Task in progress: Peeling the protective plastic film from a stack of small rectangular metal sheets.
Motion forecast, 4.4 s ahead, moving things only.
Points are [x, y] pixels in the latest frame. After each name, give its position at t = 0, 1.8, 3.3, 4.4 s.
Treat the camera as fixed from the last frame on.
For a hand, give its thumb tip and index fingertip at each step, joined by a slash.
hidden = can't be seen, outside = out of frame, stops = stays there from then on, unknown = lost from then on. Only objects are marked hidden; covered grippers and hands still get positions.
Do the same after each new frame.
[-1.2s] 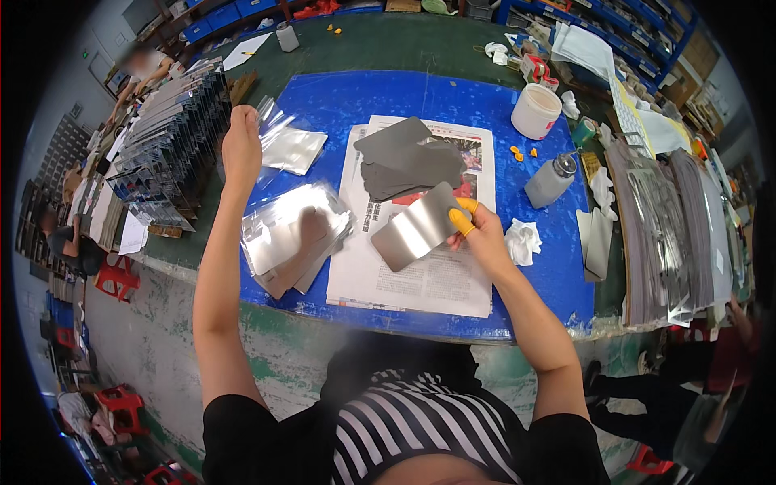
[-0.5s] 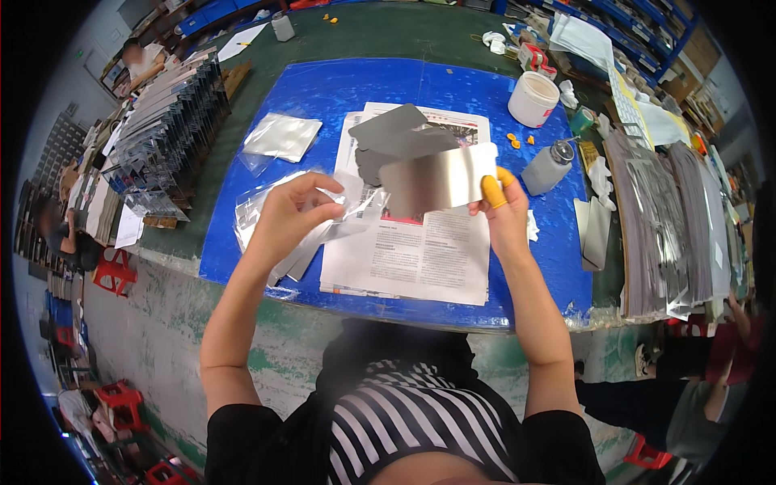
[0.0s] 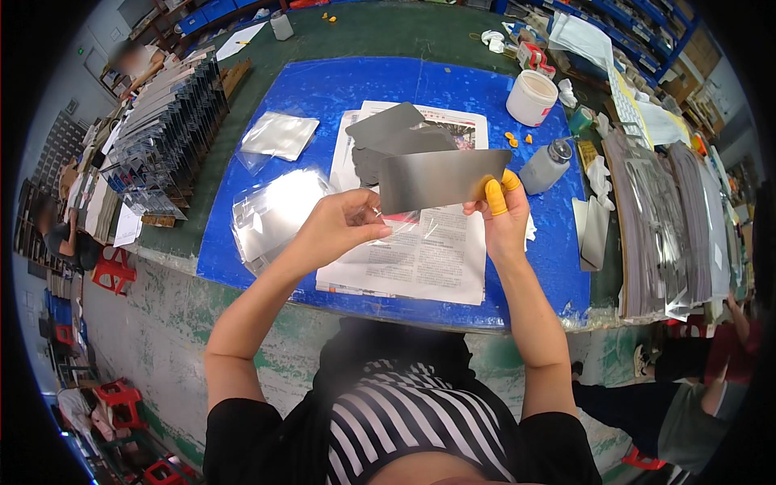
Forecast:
rectangular metal sheet: [444, 179] [462, 169] [380, 250] [290, 220]
clear plastic sleeve: [393, 222] [396, 213] [382, 244] [290, 220]
left hand: [386, 233]/[380, 216] [387, 236]/[386, 213] [397, 242]/[391, 224] [281, 210]/[268, 182]
right hand: [495, 183]/[487, 172] [507, 180]/[501, 169] [421, 245]/[418, 224] [422, 235]/[412, 223]

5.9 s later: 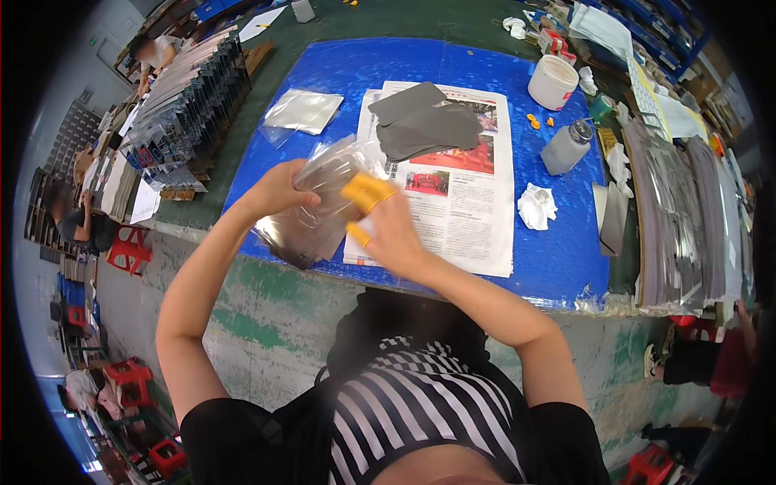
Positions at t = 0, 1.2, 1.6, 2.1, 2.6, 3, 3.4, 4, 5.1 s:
stack of plastic-covered metal sheets: [321, 204] [424, 206] [413, 190] [415, 201] [410, 201] [414, 203] [429, 210] [429, 217] [427, 210]
small bunch of plastic-covered metal sheets: hidden [301, 196] [301, 196] [301, 196] [301, 196] [301, 196] [301, 196] [316, 201] hidden
left hand: [317, 203]/[320, 178] [420, 208]/[429, 183] [374, 220]/[329, 170] [410, 222]/[375, 181] [368, 186]/[369, 175] [390, 188]/[383, 184] [316, 189]/[308, 166] [300, 193]/[296, 185] [333, 180]/[373, 163]
right hand: [353, 232]/[350, 193] [449, 222]/[452, 203] [452, 226]/[456, 215] [446, 230]/[462, 188] [451, 231]/[465, 193] [449, 232]/[461, 198] [459, 230]/[469, 210] [459, 235]/[468, 214] [453, 230]/[465, 193]

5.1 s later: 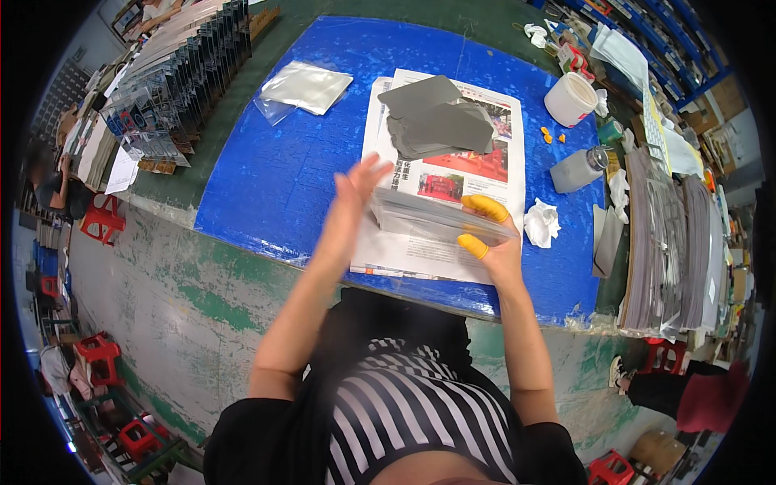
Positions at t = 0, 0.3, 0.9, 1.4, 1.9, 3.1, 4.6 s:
stack of plastic-covered metal sheets: [441, 218] [453, 221] [451, 216] [453, 220] [452, 216] [462, 229] [464, 234]
left hand: [342, 173]/[381, 155] [396, 203]/[408, 179] [382, 192]/[384, 188] [407, 196]/[403, 189] [355, 203]/[392, 160] [393, 228]/[397, 175] [445, 245]/[423, 202]
right hand: [458, 237]/[473, 200] [463, 238]/[475, 205] [469, 235]/[481, 204] [468, 236]/[480, 206] [469, 239]/[483, 208] [476, 246]/[495, 214] [486, 252]/[504, 226]

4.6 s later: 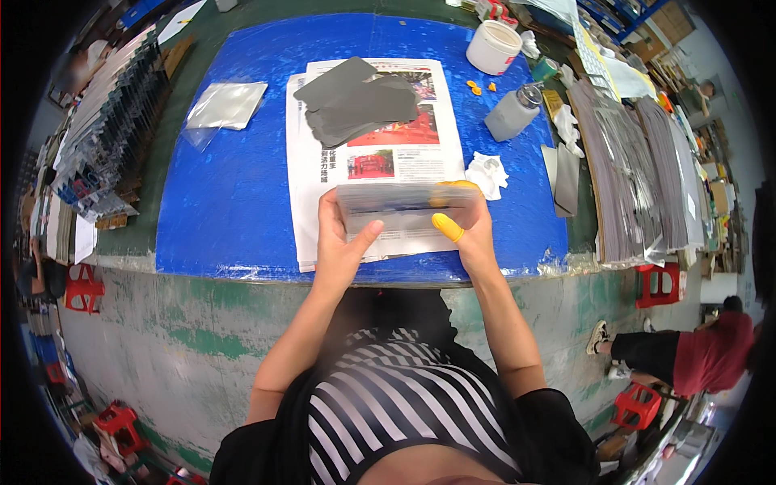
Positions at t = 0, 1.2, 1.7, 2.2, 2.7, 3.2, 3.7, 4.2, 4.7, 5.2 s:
stack of plastic-covered metal sheets: [404, 207] [408, 206] [411, 212] [416, 205] [405, 187] [368, 73] [379, 42] [375, 42] [366, 40] [366, 40]
rectangular metal sheet: [335, 82] [335, 82] [335, 82] [335, 82] [335, 82] [335, 82] [335, 82] [335, 82] [335, 82] [380, 108]
left hand: [384, 223]/[354, 186] [389, 221]/[366, 191] [390, 220]/[367, 191] [378, 210]/[362, 185] [371, 191]/[353, 161] [341, 64]/[337, 53] [365, 48]/[356, 21] [369, 53]/[365, 36] [261, 73]/[261, 60] [233, 117]/[235, 103]
right hand: [431, 220]/[445, 189] [475, 195]/[478, 189] [444, 227]/[456, 183] [437, 216]/[445, 198] [434, 201]/[440, 181] [406, 74]/[401, 70] [400, 41]/[400, 42] [404, 25]/[418, 13] [359, 94]/[350, 76] [363, 107]/[364, 94]

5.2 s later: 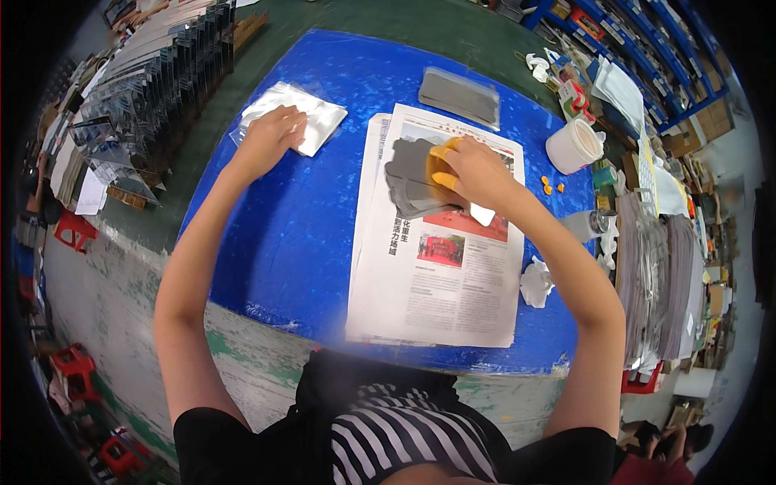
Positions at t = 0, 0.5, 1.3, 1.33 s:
rectangular metal sheet: [463, 186] [460, 193] [446, 198] [444, 196]
left hand: [298, 132]/[304, 115] [289, 107]/[281, 86] [277, 108]/[273, 96] [278, 109]/[274, 97]
right hand: [443, 174]/[445, 158] [429, 175]/[443, 150] [395, 154]/[390, 126] [390, 151]/[385, 122]

